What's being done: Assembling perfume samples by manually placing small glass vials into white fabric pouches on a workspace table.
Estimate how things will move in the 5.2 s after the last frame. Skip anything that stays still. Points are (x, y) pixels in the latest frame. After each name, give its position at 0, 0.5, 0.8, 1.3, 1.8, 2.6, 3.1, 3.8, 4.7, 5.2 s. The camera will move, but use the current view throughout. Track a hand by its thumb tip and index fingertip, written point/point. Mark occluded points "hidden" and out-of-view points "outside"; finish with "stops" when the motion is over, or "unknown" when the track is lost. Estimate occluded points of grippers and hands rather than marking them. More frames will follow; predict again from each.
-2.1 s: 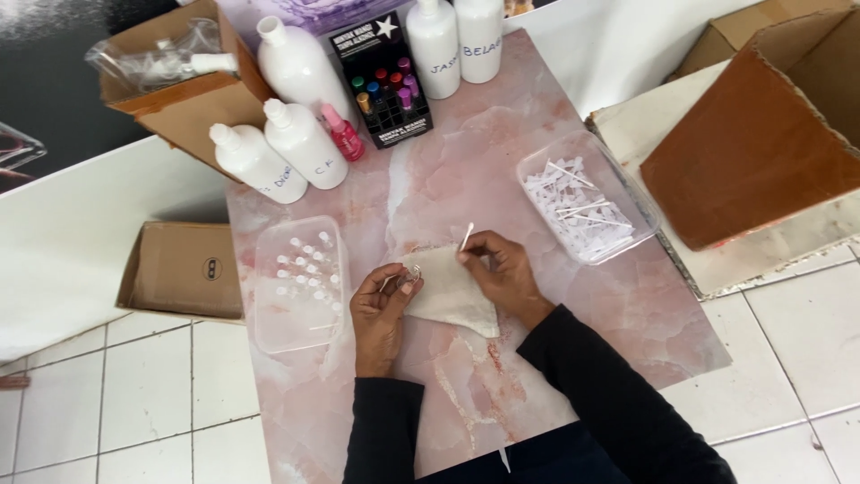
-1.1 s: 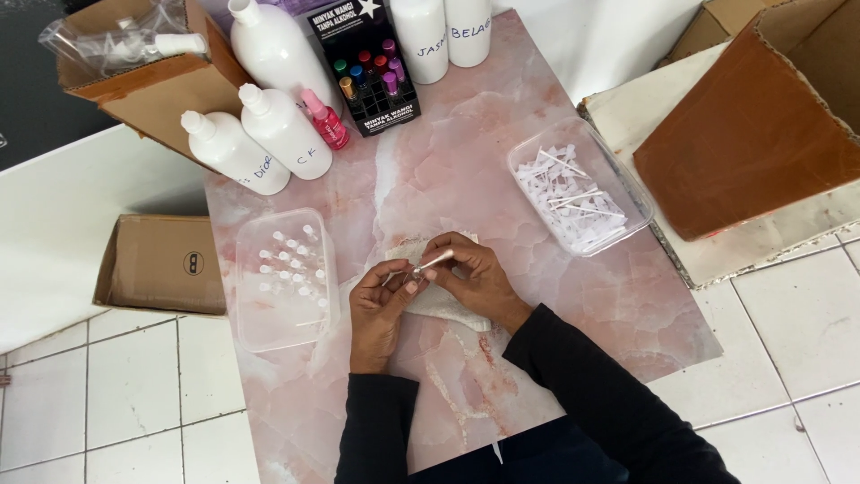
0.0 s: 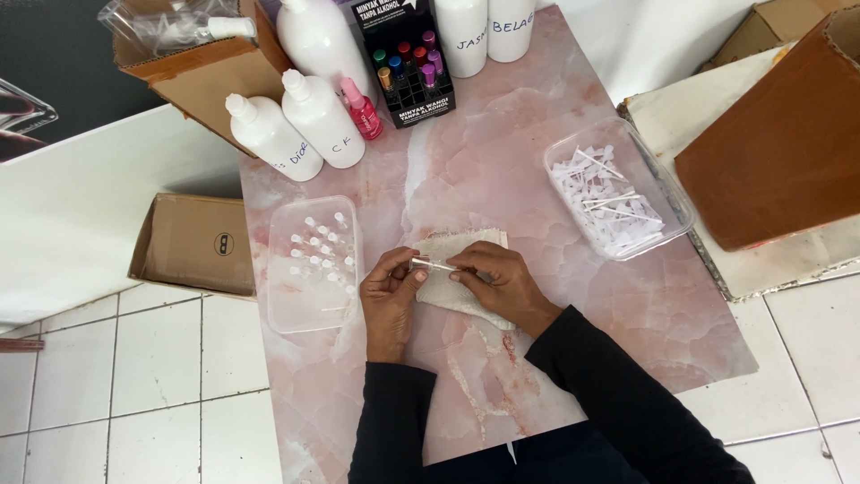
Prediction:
left hand: (428, 271)/(412, 253) (433, 275)/(420, 255) (438, 278)/(426, 260) (431, 274)/(419, 258) (437, 276)/(425, 259) (432, 273)/(419, 253) (425, 270)/(418, 253) (408, 261)/(425, 256) (423, 271)/(419, 255) (428, 268)/(420, 250)
right hand: (451, 273)/(445, 263) (462, 256)/(454, 262) (466, 255)/(455, 264) (459, 266)/(448, 265) (456, 267)/(445, 265) (460, 261)/(453, 266) (462, 264)/(456, 266) (467, 254)/(459, 261) (466, 266)/(462, 268) (458, 270)/(454, 271)

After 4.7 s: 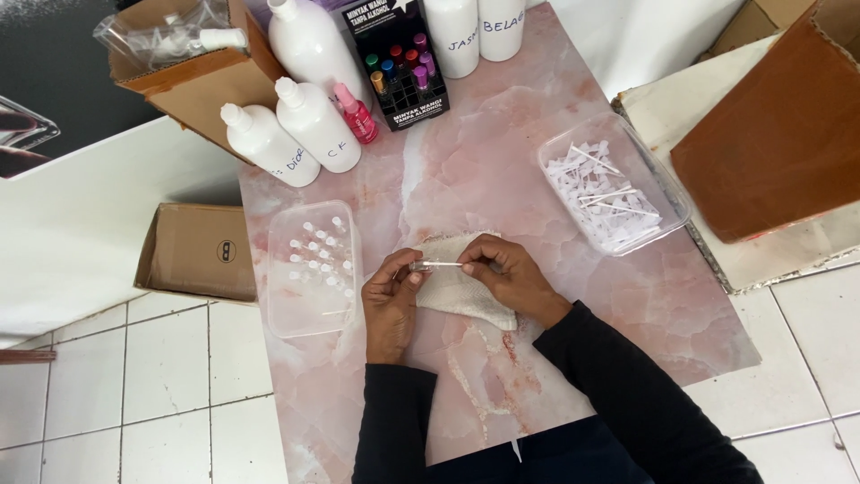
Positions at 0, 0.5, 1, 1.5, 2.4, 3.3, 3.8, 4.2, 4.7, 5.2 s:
left hand: (421, 272)/(417, 256) (426, 269)/(418, 252) (431, 273)/(425, 258) (428, 276)/(414, 256) (426, 273)/(414, 259) (423, 267)/(417, 260) (428, 270)/(422, 250) (429, 271)/(426, 257) (428, 275)/(415, 261) (399, 261)/(408, 244)

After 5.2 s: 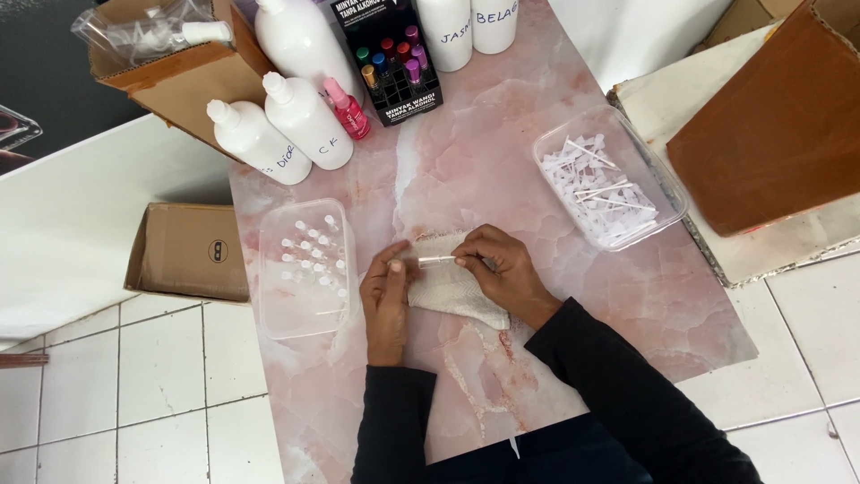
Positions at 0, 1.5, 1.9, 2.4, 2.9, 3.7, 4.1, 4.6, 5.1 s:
small clear glass vial: (408, 261) (423, 269) (422, 264) (427, 270) (421, 270) (413, 262) (423, 266) stops
left hand: (394, 259)/(402, 241) (431, 274)/(424, 258) (428, 271)/(421, 248) (434, 276)/(423, 254) (432, 278)/(416, 257) (411, 262)/(413, 239) (423, 266)/(428, 253) (423, 267)/(422, 242) (422, 266)/(420, 252)

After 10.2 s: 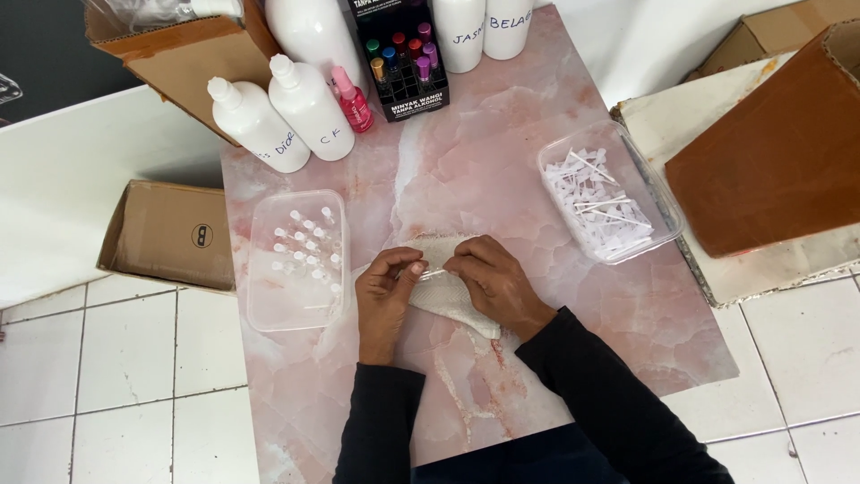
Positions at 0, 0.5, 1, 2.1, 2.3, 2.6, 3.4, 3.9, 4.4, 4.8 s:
small clear glass vial: (422, 266) (423, 264) (420, 267) (421, 267) (415, 266) (422, 268) (442, 277) (445, 271) (440, 266) (431, 263)
white cotton swab: (439, 272) (444, 262) (443, 263) (440, 264) (441, 266) (443, 272) (459, 257) (468, 250) (485, 228) (488, 224)
left hand: (421, 263)/(419, 255) (428, 267)/(430, 256) (430, 272)/(419, 259) (425, 270)/(429, 256) (409, 260)/(420, 253) (419, 263)/(426, 260) (451, 281)/(447, 263) (450, 280)/(444, 263) (447, 278)/(439, 260) (440, 271)/(429, 257)
right hand: (453, 262)/(446, 269) (461, 256)/(450, 262) (457, 264)/(450, 267) (454, 266)/(448, 267) (455, 264)/(449, 266) (452, 270)/(446, 271) (460, 249)/(457, 242) (473, 240)/(471, 236) (483, 227)/(479, 217) (488, 222)/(486, 219)

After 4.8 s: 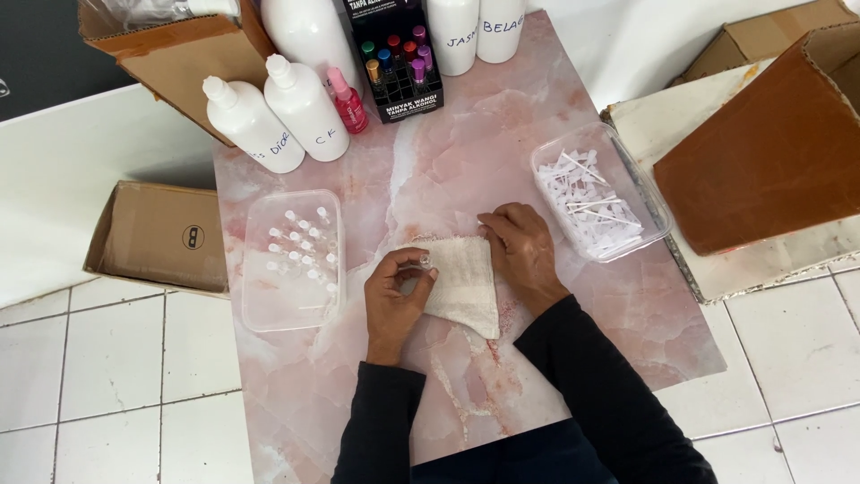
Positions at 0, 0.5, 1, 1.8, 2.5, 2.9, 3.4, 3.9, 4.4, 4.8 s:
small clear glass vial: (426, 262) (423, 264) (405, 266) (400, 280) (422, 276) (400, 273) hidden hidden hidden hidden
white cotton swab: (482, 223) (488, 219) (509, 228) stops
off-white fabric pouch: (456, 284) (456, 284) (450, 306) (425, 310) (439, 311) (436, 311) (429, 309) (419, 301) (417, 303) (410, 311)
left hand: (435, 270)/(424, 257) (432, 271)/(420, 259) (416, 271)/(402, 258) (411, 274)/(400, 266) (429, 282)/(421, 268) (398, 273)/(394, 259) (432, 289)/(424, 277) (427, 286)/(413, 260) (418, 284)/(416, 269) (427, 289)/(421, 278)
right hand: (482, 222)/(480, 219) (471, 243)/(472, 233) (452, 273)/(464, 266) (439, 274)/(423, 270) (428, 289)/(425, 260) (435, 274)/(425, 268) (427, 277)/(425, 266) (426, 279)/(423, 273) (432, 288)/(424, 269) (427, 294)/(415, 272)

